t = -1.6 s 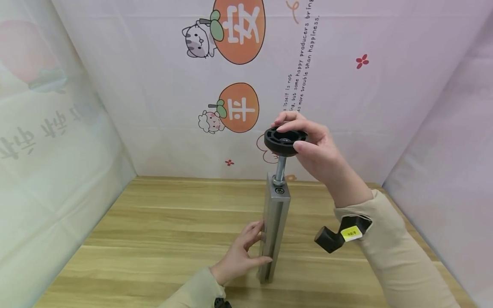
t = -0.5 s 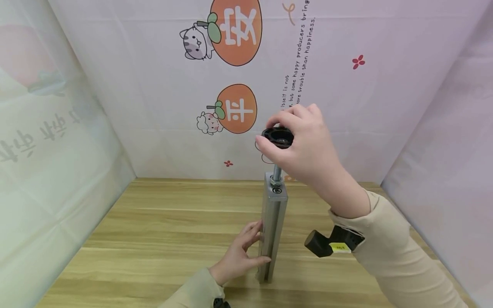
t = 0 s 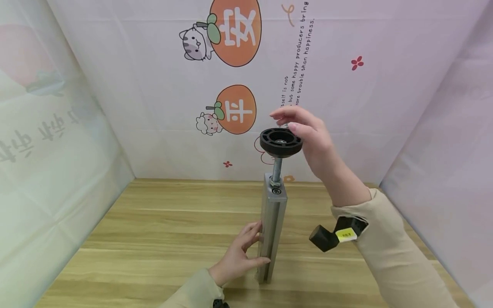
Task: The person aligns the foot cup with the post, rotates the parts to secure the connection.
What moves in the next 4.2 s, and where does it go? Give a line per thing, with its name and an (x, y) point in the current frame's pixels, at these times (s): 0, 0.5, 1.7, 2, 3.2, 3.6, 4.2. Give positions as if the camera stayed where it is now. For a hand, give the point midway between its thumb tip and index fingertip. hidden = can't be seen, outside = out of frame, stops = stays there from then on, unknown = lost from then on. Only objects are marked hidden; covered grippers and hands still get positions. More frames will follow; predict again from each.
right hand: (282, 123) (290, 128) (290, 135) (283, 139) (271, 139) (292, 126) (291, 128)

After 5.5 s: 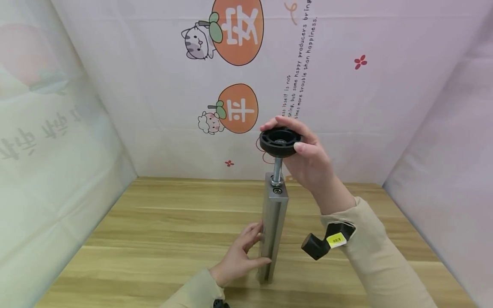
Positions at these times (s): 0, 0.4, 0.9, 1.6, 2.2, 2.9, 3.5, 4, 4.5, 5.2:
right hand: (290, 132) (286, 142) (274, 145) (280, 145) (287, 125) (292, 126) (290, 133) (278, 143) stops

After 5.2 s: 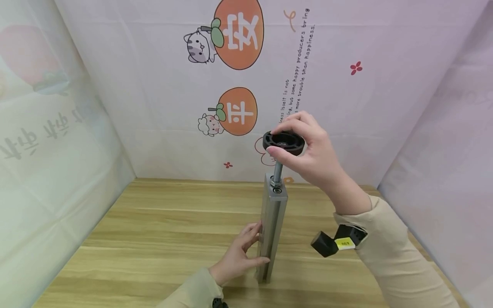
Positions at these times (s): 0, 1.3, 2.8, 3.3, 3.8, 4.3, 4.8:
right hand: (277, 143) (291, 131) (292, 133) (281, 137) (278, 137) (282, 136) (287, 132)

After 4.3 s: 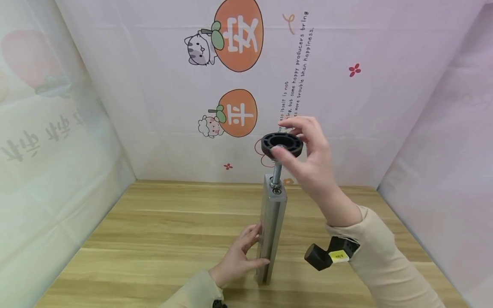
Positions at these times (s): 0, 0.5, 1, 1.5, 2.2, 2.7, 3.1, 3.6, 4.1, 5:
right hand: (281, 137) (286, 133) (292, 128) (289, 131) (282, 143) (274, 147) (271, 147) (275, 142) (285, 130) (283, 139)

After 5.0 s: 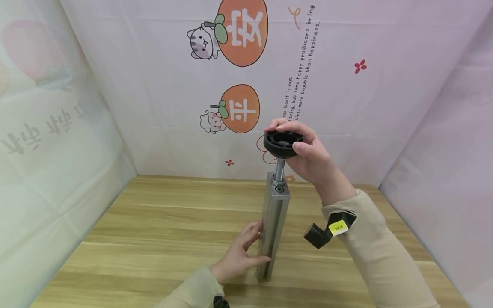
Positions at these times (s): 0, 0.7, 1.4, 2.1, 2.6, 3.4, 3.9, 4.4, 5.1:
right hand: (290, 138) (273, 145) (294, 129) (299, 134) (287, 143) (274, 142) (291, 137) (301, 127) (299, 143)

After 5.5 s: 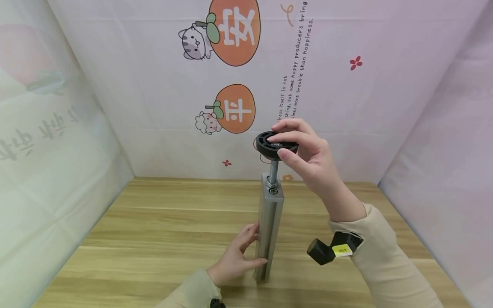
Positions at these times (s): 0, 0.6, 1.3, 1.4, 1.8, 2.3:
black foot cup with threaded stem: (277, 147) (277, 148) (295, 145) (302, 152) (308, 196) (303, 224)
silver aluminum post: (268, 230) (268, 231) (254, 218) (251, 216) (235, 218) (224, 227)
left hand: (268, 240) (268, 239) (255, 224) (251, 222) (240, 225) (237, 230)
right hand: (277, 147) (279, 145) (295, 149) (301, 155) (313, 195) (309, 219)

